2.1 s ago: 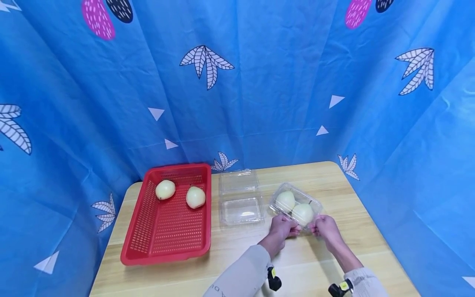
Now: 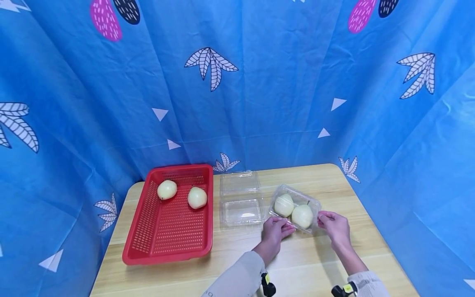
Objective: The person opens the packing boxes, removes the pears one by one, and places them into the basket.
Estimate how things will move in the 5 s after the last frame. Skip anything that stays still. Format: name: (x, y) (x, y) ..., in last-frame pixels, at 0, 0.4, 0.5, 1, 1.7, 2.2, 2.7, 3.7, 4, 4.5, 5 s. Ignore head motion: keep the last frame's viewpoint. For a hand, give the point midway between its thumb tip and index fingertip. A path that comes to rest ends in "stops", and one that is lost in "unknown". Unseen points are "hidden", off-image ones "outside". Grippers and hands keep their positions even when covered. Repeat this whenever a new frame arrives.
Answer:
clear plastic clamshell box: (295, 209) (295, 209) (295, 209) (295, 208) (296, 205) (296, 202) (296, 200) (292, 198) (291, 198) stops
right hand: (317, 216) (319, 213) (319, 212) (319, 209) (321, 197) (321, 190) (318, 185) (311, 183) (308, 186) stops

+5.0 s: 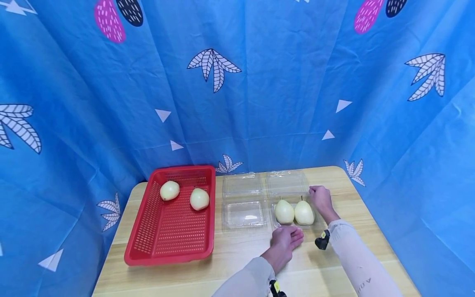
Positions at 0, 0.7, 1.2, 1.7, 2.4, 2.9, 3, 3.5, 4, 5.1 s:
left hand: (295, 228) (295, 228) (294, 227) (295, 227) (294, 227) (294, 227) (294, 227) (294, 230) (299, 237) (286, 212)
right hand: (308, 189) (308, 188) (312, 194) (314, 200) (313, 204) (315, 208) stops

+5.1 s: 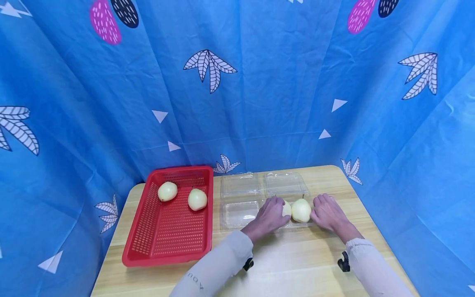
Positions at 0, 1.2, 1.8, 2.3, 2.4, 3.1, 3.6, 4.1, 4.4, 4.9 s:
pale yellow pear: (285, 210) (284, 211) (284, 206) (283, 202) (283, 200) (273, 194) (260, 191) (247, 189) (240, 185) (224, 186)
left hand: (284, 212) (283, 212) (283, 205) (283, 202) (282, 201) (273, 195) (260, 191) (246, 189) (239, 185) (222, 185)

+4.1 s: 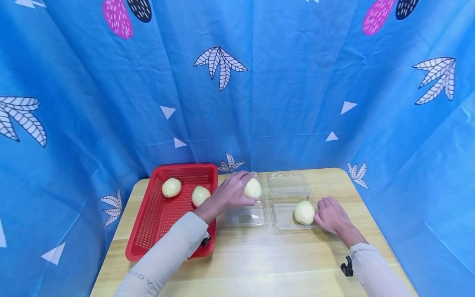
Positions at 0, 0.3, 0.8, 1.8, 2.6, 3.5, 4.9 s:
pale yellow pear: (252, 189) (246, 185) (229, 185) (191, 190) (179, 199) (178, 204) (182, 203)
left hand: (252, 189) (245, 185) (228, 184) (191, 191) (180, 201) (178, 206) (179, 203)

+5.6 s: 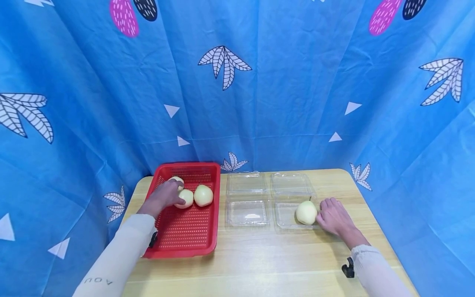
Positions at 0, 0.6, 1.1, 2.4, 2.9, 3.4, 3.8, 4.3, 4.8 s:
left hand: (181, 195) (190, 184) (208, 178) (267, 188) (283, 195) (296, 203) (302, 208) (306, 213) (308, 212)

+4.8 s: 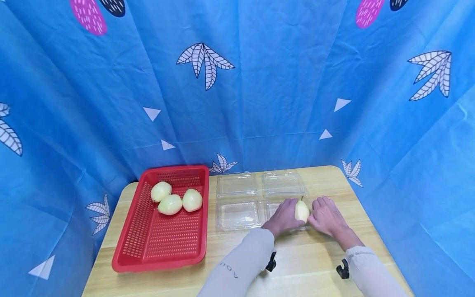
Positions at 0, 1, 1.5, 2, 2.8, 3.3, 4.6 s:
pale yellow pear: (301, 212) (299, 210) (295, 206) (285, 199) (264, 187) (255, 183) (213, 188)
left hand: (299, 212) (298, 210) (295, 204) (286, 198) (265, 185) (257, 182) (214, 187)

